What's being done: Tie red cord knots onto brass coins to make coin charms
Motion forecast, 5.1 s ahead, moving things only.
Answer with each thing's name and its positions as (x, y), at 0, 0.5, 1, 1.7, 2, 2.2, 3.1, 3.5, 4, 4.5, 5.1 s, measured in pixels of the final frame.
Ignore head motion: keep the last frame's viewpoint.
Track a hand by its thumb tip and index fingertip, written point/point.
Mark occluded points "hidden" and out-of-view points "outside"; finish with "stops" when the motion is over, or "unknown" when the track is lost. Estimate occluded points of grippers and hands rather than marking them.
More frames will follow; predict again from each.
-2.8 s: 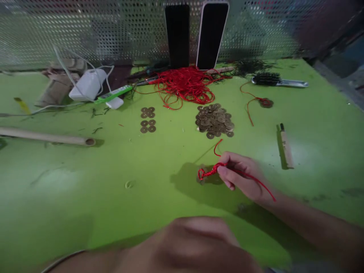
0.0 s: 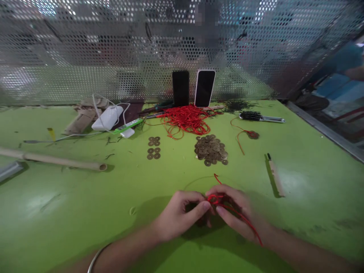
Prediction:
brass coin charm with knotted red cord: (210, 200) (205, 200) (194, 185) (193, 180) (201, 184) (198, 188) (198, 191) (205, 198) (202, 198) (206, 203) (211, 208)
left hand: (213, 204)/(214, 220) (208, 200)/(216, 212) (200, 185)/(202, 187) (199, 179)/(200, 180) (208, 186)/(209, 185) (205, 188)/(205, 187) (202, 193)/(202, 199) (210, 198)/(211, 206) (208, 195)/(212, 197) (212, 204)/(216, 201) (213, 212)/(219, 212)
right hand: (212, 207)/(205, 200) (203, 216)/(200, 230) (215, 241)/(204, 242) (217, 223)/(211, 225) (218, 218)/(212, 213) (217, 215)/(207, 211) (216, 231)/(204, 230) (214, 227)/(206, 225) (234, 253)/(217, 244) (233, 240)/(221, 232) (215, 224)/(207, 195)

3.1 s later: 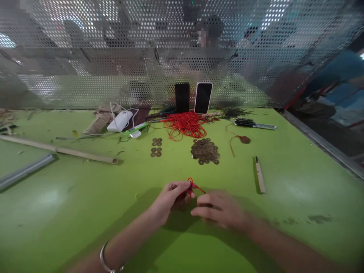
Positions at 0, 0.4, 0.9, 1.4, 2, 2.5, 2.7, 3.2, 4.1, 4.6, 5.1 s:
brass coin charm with knotted red cord: (189, 183) (193, 188) (191, 187) (193, 191) (198, 196) (197, 196) (198, 197) (198, 199) (195, 199) stops
left hand: (191, 184)/(192, 190) (197, 187)/(198, 195) (196, 186)/(200, 188) (199, 193)/(203, 192) (199, 199)/(205, 200) (205, 201)/(204, 200) (205, 202)/(205, 200) (206, 202)/(207, 204) (200, 200)/(200, 210) (199, 199)/(201, 209) (200, 202)/(203, 211)
right hand: (200, 213)/(192, 213) (198, 209)/(193, 208) (209, 225)/(195, 214) (209, 215)/(199, 206) (200, 208)/(196, 186) (200, 206)/(195, 193) (200, 204)/(196, 192) (202, 203)/(197, 191) (206, 198)/(198, 196) (204, 198)/(197, 197) (205, 200)/(201, 202)

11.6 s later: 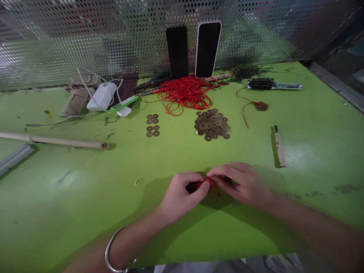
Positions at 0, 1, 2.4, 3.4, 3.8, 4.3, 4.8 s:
brass coin charm with knotted red cord: (203, 184) (205, 183) (195, 169) (187, 163) (199, 174) (206, 180) (206, 183)
left hand: (210, 184)/(210, 195) (212, 187)/(213, 193) (203, 172)/(208, 171) (195, 165)/(200, 162) (208, 174)/(213, 178) (213, 185)/(220, 183) (213, 186)/(222, 188)
right hand: (215, 178)/(209, 178) (215, 172)/(212, 173) (213, 183)/(215, 188) (218, 185)/(225, 193) (211, 186)/(209, 189) (214, 175)/(212, 177) (213, 182)/(216, 182)

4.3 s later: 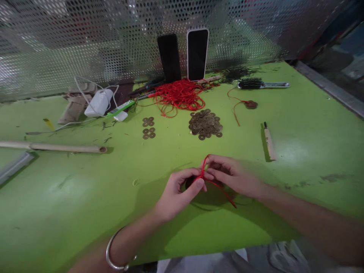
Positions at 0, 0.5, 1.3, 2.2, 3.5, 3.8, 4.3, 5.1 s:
left hand: (205, 180)/(212, 179) (205, 181)/(213, 182) (205, 178)/(209, 179) (203, 180)/(209, 179) (202, 180)/(206, 184) (203, 181)/(206, 186) (204, 182)/(209, 185) (205, 178)/(207, 177)
right hand: (206, 171)/(205, 173) (205, 178)/(208, 178) (206, 176)/(209, 177) (205, 176)/(207, 178) (205, 178)/(205, 181) (206, 180)/(206, 183) (206, 180)/(207, 184) (207, 174)/(206, 176)

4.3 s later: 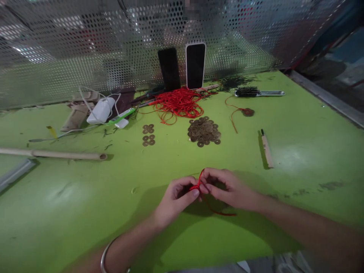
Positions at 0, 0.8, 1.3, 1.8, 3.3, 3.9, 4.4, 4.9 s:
brass coin charm with knotted red cord: (195, 187) (194, 185) (196, 185) (197, 185) (199, 179) (200, 179) (199, 178) (202, 183)
left hand: (203, 191)/(207, 193) (204, 187)/(206, 185) (203, 188)/(206, 181) (201, 188)/(207, 182) (197, 183)/(199, 178) (197, 182)/(201, 179) (196, 184)/(197, 170) (195, 185)/(202, 192)
right hand: (204, 188)/(206, 193) (206, 182)/(205, 185) (205, 181)/(204, 183) (205, 181)/(205, 184) (205, 176)/(208, 180) (204, 182)/(204, 181) (205, 179)/(209, 182) (207, 185)/(204, 183)

